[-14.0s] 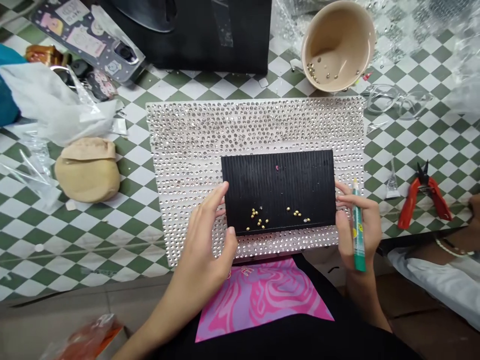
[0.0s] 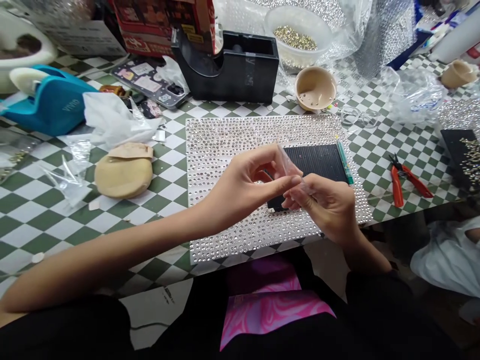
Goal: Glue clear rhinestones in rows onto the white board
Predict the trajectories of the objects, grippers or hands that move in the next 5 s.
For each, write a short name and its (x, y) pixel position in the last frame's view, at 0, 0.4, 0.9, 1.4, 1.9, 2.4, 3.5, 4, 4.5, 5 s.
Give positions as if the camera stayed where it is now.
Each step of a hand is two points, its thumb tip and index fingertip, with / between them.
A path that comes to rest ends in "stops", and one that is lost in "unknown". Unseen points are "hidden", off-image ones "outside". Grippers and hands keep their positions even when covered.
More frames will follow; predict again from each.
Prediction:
clear plastic glue cone: (291, 166) (288, 177) (290, 186) (290, 192) (281, 187) (260, 212) (264, 217) (266, 216) (260, 217) (258, 201)
left hand: (309, 182)/(295, 184) (312, 195)/(287, 195) (300, 194)/(287, 198) (293, 200)/(288, 203) (285, 195)/(278, 204) (266, 219)/(262, 217) (274, 217)/(265, 226) (279, 218)/(262, 225) (264, 211)/(268, 219) (271, 218)/(271, 211)
right hand: (291, 198)/(290, 200) (287, 199)/(293, 198) (282, 196)/(298, 203) (282, 200)/(301, 209) (278, 205)/(282, 202) (260, 226)/(255, 218) (262, 220)/(278, 226) (268, 217)/(268, 227) (262, 225)/(273, 225) (267, 221)/(264, 214)

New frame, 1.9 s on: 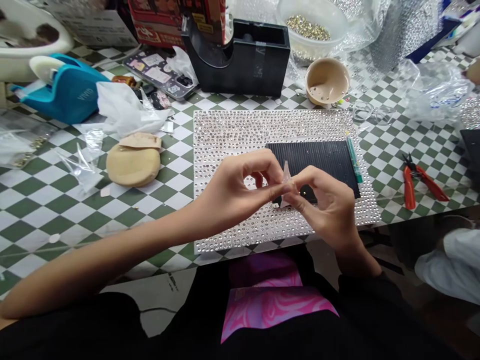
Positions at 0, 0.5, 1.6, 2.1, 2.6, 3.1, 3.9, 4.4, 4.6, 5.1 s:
clear plastic glue cone: (287, 180) (265, 205) (268, 211) (271, 209) (264, 210) (263, 195) (258, 198) (266, 204) (269, 207) (265, 200)
left hand: (291, 189)/(283, 197) (270, 212)/(267, 210) (279, 211)/(269, 219) (284, 212)/(266, 218) (269, 204)/(273, 212) (275, 212)/(276, 205) (268, 206)/(264, 207) (277, 210)/(274, 212) (284, 214)/(270, 218) (270, 210)/(279, 203)
right hand: (283, 199)/(287, 196) (264, 219)/(259, 211) (266, 214)/(282, 221) (272, 211)/(272, 221) (266, 219)/(277, 219) (271, 215)/(268, 208) (263, 227)/(261, 209) (267, 215)/(265, 218) (266, 216)/(271, 223) (262, 214)/(280, 220)

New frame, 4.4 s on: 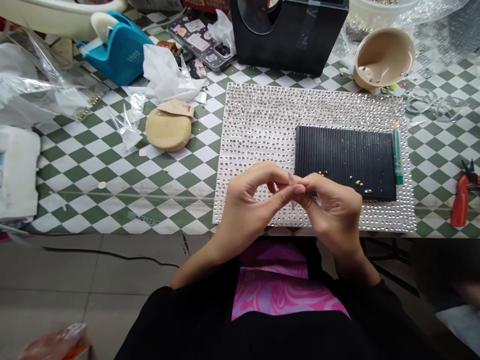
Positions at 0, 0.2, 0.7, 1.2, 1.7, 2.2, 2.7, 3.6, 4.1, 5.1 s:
black ridged tray: (345, 162) (345, 162) (345, 162) (345, 162) (345, 162) (345, 162) (345, 162) (345, 162) (345, 162) (340, 148)
clear plastic glue cone: (293, 183) (296, 186) (294, 178) (314, 171) (326, 181) (320, 171) (328, 174) (344, 184) (335, 178) (433, 162)
left hand: (307, 189)/(303, 191) (314, 195)/(297, 197) (299, 188)/(311, 182) (309, 190)/(305, 188) (306, 191)/(299, 200) (304, 193)/(296, 201) (306, 196)/(298, 203) (327, 204)/(322, 214) (322, 196)/(327, 202) (310, 180)/(311, 156)
right hand: (291, 196)/(290, 198) (290, 196)/(295, 204) (287, 194)/(305, 203) (300, 184)/(309, 180) (303, 180)/(319, 190) (306, 177)/(314, 174) (311, 169)/(319, 178) (321, 181)/(335, 190) (319, 189)/(301, 177) (418, 165)/(406, 176)

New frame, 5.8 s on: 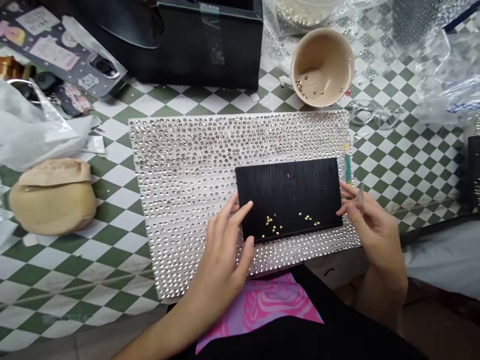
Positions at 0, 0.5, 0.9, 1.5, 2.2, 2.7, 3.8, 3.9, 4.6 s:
black ridged tray: (289, 198) (290, 198) (265, 211) (199, 236) (144, 252) (151, 250) stops
clear plastic glue cone: (359, 200) (360, 200) (342, 211) (280, 227) (177, 173) (110, 198) (95, 258) (98, 259) (103, 243)
left hand: (248, 238)/(253, 207) (249, 241)/(254, 210) (216, 257)/(219, 223) (141, 287)/(135, 252) (100, 242)/(112, 224) (137, 239)/(145, 263) (93, 320)/(47, 344) (81, 334)/(48, 352) (103, 295)/(54, 322)
right hand: (348, 208)/(341, 216) (346, 209)/(340, 217) (328, 222)/(323, 231) (267, 243)/(265, 251) (176, 193)/(177, 158) (63, 241)/(51, 180) (140, 295)/outside (142, 296)/outside (118, 291)/(77, 274)

